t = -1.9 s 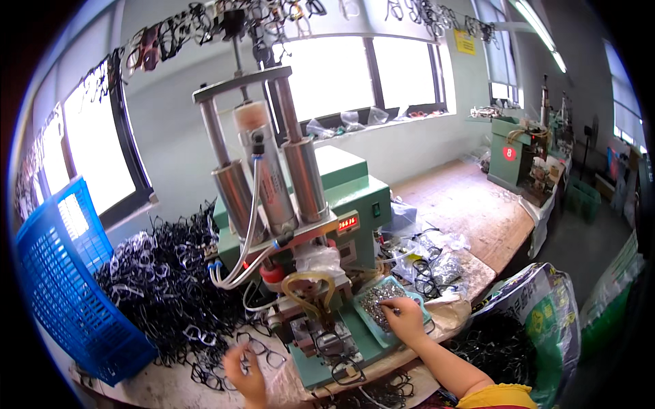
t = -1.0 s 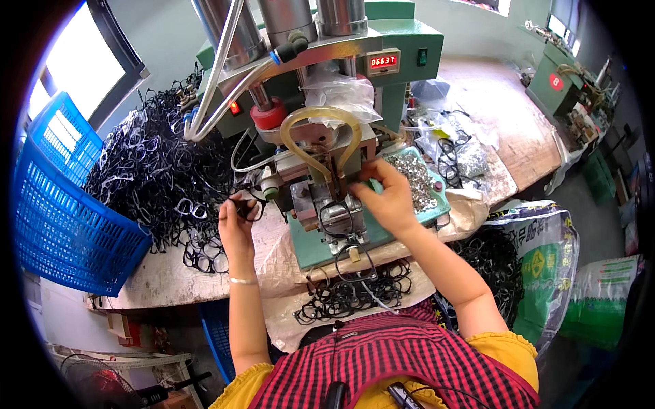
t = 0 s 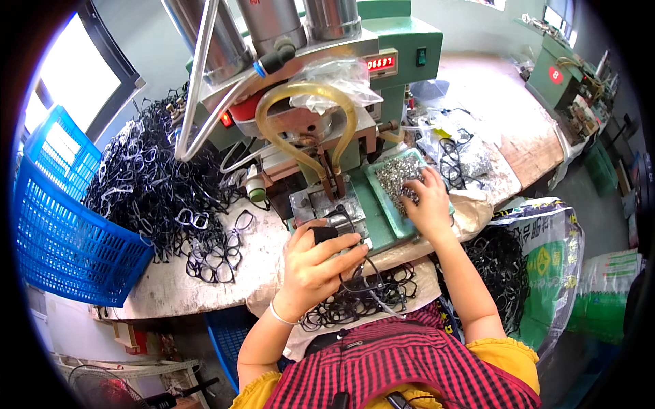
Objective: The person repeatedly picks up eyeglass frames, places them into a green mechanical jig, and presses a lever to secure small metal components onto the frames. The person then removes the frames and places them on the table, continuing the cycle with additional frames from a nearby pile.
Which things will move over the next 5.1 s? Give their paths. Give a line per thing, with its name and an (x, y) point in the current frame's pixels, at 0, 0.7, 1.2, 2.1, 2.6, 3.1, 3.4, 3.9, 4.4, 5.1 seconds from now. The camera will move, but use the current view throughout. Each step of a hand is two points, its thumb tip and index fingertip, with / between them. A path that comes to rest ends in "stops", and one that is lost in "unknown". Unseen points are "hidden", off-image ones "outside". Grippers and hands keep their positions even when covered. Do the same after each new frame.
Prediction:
black eyeglass frame: (238, 231) (238, 231) (239, 224) (237, 206) (347, 253) (348, 252) (348, 252) (348, 252) (348, 252) hidden
black eyeglass frame: hidden hidden hidden hidden hidden hidden hidden (227, 253) (218, 232) (350, 254)
left hand: (357, 262)/(363, 249) (217, 276)/(211, 271) (237, 237)/(240, 231) (235, 216)/(236, 204) (352, 256)/(357, 249) (301, 280)/(297, 270) (196, 273)/(195, 268) (225, 252)/(233, 239) (221, 231)/(216, 221) (351, 257)/(363, 245)
right hand: (404, 198)/(406, 186) (435, 187)/(430, 182) (421, 191)/(421, 184) (343, 204)/(353, 170) (409, 195)/(411, 187) (431, 179)/(429, 175) (408, 176)/(407, 170) (417, 205)/(419, 199) (346, 202)/(355, 178) (407, 197)/(409, 189)

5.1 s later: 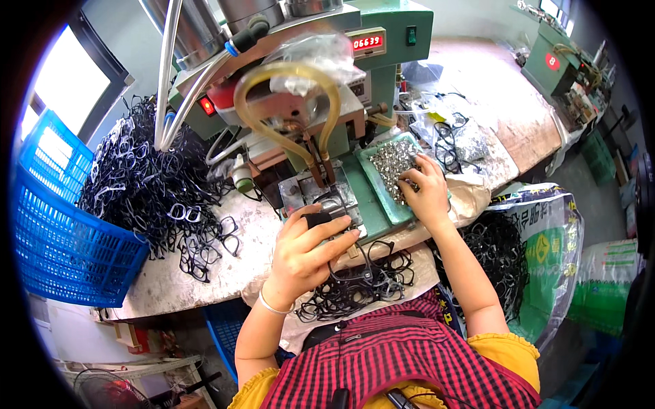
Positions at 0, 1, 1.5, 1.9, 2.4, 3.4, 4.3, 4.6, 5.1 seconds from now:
black eyeglass frame: hidden (200, 247) (219, 232) (215, 232) (341, 250) (342, 242) (342, 242) (342, 242) hidden
black eyeglass frame: hidden hidden hidden hidden hidden (225, 250) (236, 229) (294, 278) (354, 242)
left hand: (344, 247)/(356, 234) (215, 235)/(203, 245) (234, 231)/(227, 226) (216, 233)/(218, 225) (344, 254)/(350, 241) (229, 247)/(225, 246) (225, 225)/(228, 217) (312, 255)/(307, 250) (352, 249)/(353, 238)
right hand: (402, 183)/(405, 176) (404, 172)/(402, 164) (349, 184)/(352, 164) (329, 191)/(336, 156) (400, 182)/(401, 170) (413, 180)/(413, 175) (338, 190)/(345, 165) (346, 201)/(343, 169) (406, 178)/(408, 173)

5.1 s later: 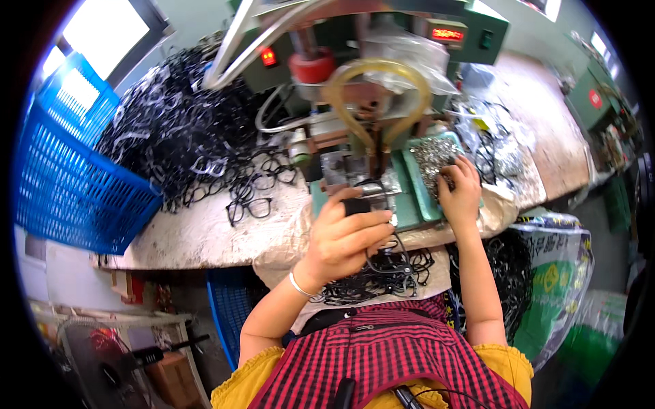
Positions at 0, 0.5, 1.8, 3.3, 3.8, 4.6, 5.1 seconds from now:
black eyeglass frame: (249, 210) (249, 210) (236, 196) (378, 229) (378, 229) (378, 229) hidden
black eyeglass frame: hidden hidden hidden (258, 203) (255, 189) (266, 199) (390, 295)
left hand: (385, 238)/(391, 227) (177, 201)/(177, 194) (201, 196)/(212, 186) (254, 215)/(246, 199) (248, 190)/(243, 175) (255, 210)/(259, 197) (382, 292)/(400, 286)
right hand: (444, 177)/(446, 172) (447, 172)/(449, 167) (378, 176)/(390, 143) (455, 169)/(455, 163) (454, 180)/(456, 174) (381, 175)/(397, 141) (439, 180)/(444, 173)

